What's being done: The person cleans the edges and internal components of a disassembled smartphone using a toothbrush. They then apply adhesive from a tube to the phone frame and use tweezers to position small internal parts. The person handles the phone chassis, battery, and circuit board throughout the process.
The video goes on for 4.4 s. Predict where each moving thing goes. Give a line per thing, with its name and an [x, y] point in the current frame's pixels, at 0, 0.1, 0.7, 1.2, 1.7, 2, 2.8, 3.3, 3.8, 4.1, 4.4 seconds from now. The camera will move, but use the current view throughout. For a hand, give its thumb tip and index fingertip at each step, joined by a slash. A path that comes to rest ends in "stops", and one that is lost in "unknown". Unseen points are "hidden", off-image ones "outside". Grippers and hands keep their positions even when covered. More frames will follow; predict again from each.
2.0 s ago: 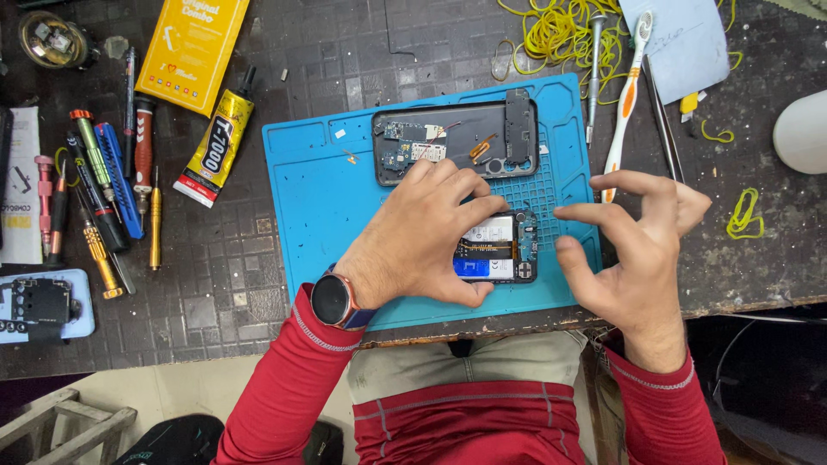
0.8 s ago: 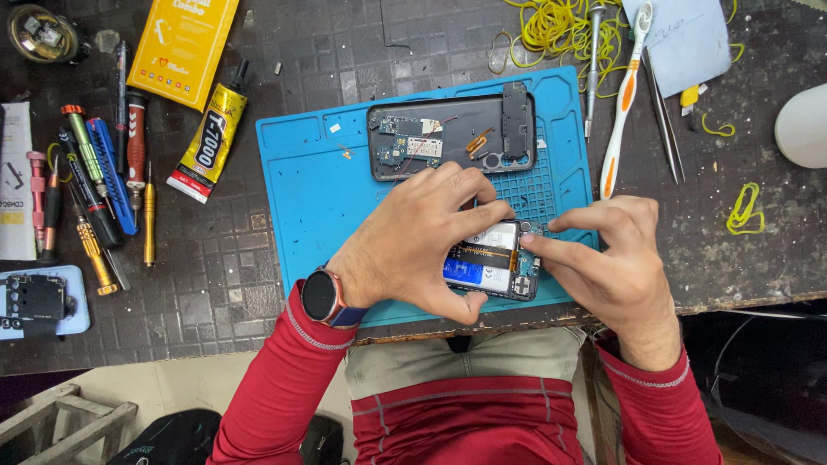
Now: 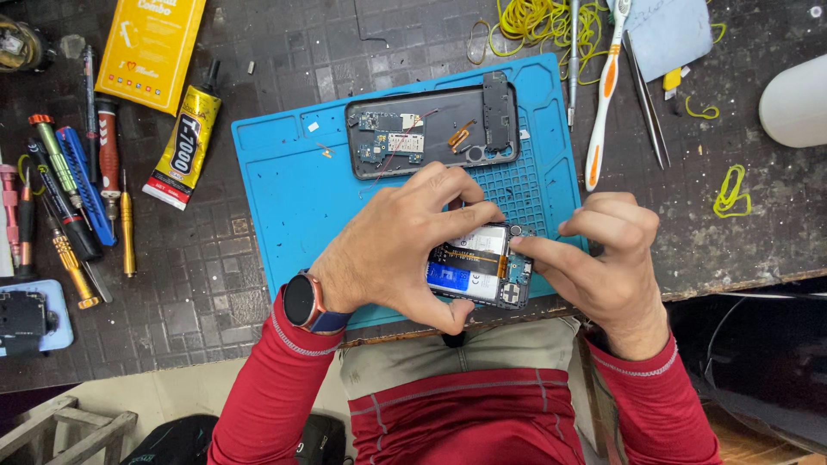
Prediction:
open smartphone chassis with battery: [456, 257] [454, 259] [455, 257] [457, 248] [453, 291] [454, 291] [455, 272] [464, 221] [456, 231] [456, 244] [463, 243]
left hand: [459, 304]/[492, 219] [458, 304]/[492, 219] [461, 304]/[493, 215] [472, 291]/[497, 198] [442, 342]/[503, 254] [441, 343]/[502, 259] [451, 325]/[496, 223] [488, 286]/[456, 162] [464, 280]/[440, 170] [421, 198]/[438, 172] [434, 200]/[446, 174]
right hand: [533, 251]/[521, 240] [536, 251]/[522, 239] [540, 240]/[530, 239] [560, 273]/[565, 184] [523, 282]/[535, 254] [520, 285]/[525, 270] [543, 266]/[548, 226] [495, 293]/[496, 212] [453, 277]/[463, 222] [473, 267]/[476, 208] [483, 264]/[480, 208]

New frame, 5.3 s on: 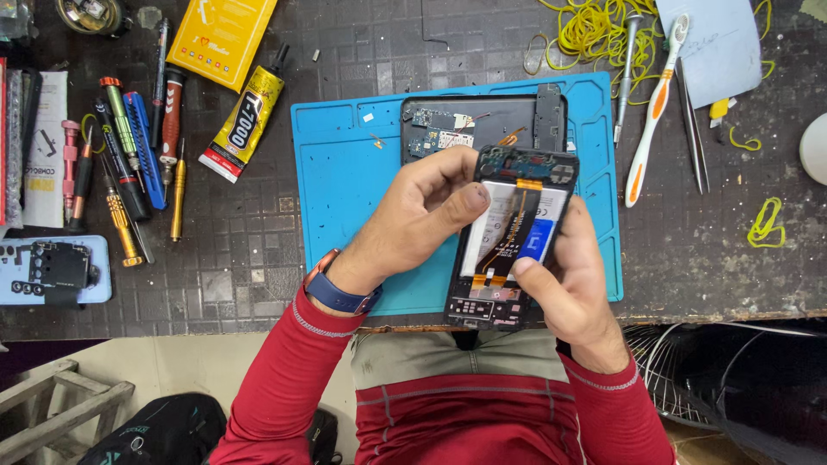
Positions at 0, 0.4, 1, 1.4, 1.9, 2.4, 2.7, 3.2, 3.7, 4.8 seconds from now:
open smartphone chassis with battery: [509, 240] [555, 223] [477, 224] [454, 247] [445, 251] stops
left hand: [485, 193]/[493, 193] [501, 231]/[515, 197] [431, 210]/[448, 194] [412, 227]/[429, 208] [403, 203]/[397, 209] [422, 193]/[409, 200] [452, 239]/[421, 231] [467, 250]/[436, 238] [465, 250]/[437, 240] [487, 264]/[509, 245]
right hand: [524, 263]/[535, 189] [593, 253]/[614, 182] [602, 204]/[566, 183] [585, 198]/[543, 194] [595, 199]/[551, 191] [586, 197]/[561, 185] [524, 223]/[522, 208] [496, 247]/[497, 232] [505, 238]/[508, 232] [563, 199]/[564, 197]

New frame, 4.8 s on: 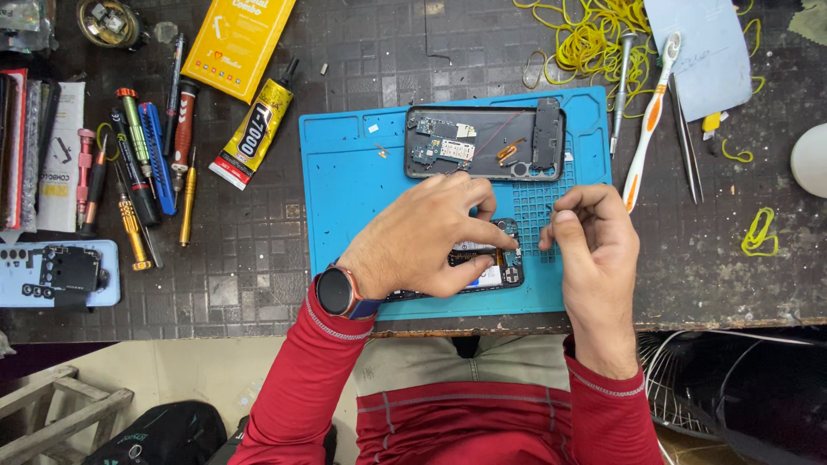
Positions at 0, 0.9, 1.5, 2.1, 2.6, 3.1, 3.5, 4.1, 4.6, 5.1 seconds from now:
thin red antenna cable: [479, 129] [479, 129] [479, 129] [481, 138] [478, 146] [490, 141] stops
left hand: [487, 271]/[508, 253] [370, 136]/[373, 133] [271, 128]/[277, 128] [321, 117]/[329, 118] [332, 117]/[339, 118] [338, 116]/[345, 118] [341, 114]/[348, 116] [364, 118]/[366, 122] [448, 171]/[433, 165] [457, 179]/[449, 170]
right hand: [560, 210]/[561, 207] [547, 215]/[550, 209] [567, 85]/[564, 79] [512, 132]/[509, 120] [507, 139]/[501, 122] [510, 137]/[514, 123] [511, 133]/[514, 116] [521, 136]/[521, 120] [588, 84]/[590, 76] [649, 72]/[648, 73]

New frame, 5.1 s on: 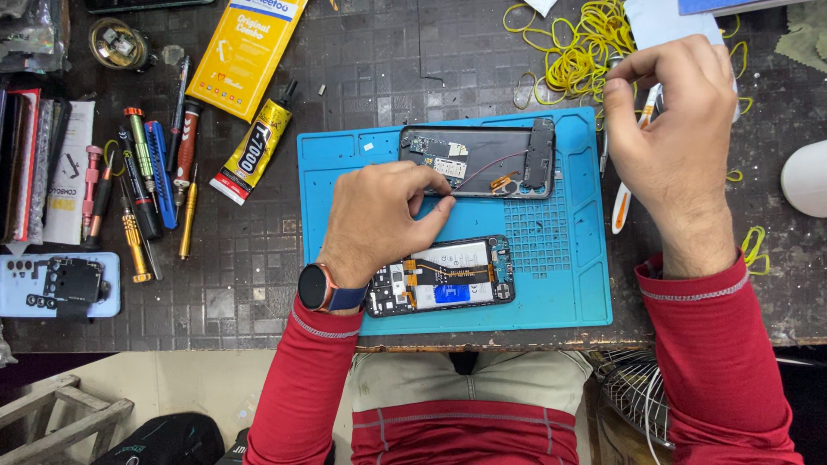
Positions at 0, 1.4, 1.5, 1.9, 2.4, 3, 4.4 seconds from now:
thin red antenna cable: [487, 165] [478, 193] [483, 193] [487, 195] [487, 195] [504, 164] [492, 194]
left hand: [451, 201]/[444, 192] [429, 157]/[444, 152] [441, 166]/[451, 167] [478, 205]/[472, 201] [476, 216]/[467, 213] [462, 216]/[446, 159] [475, 205]/[474, 188]
right hand: [635, 102]/[634, 103] [530, 183]/[527, 171] [532, 181]/[531, 170] [528, 178]/[535, 171] [519, 182]/[526, 171] [531, 169]/[537, 161] [530, 184]/[522, 164]

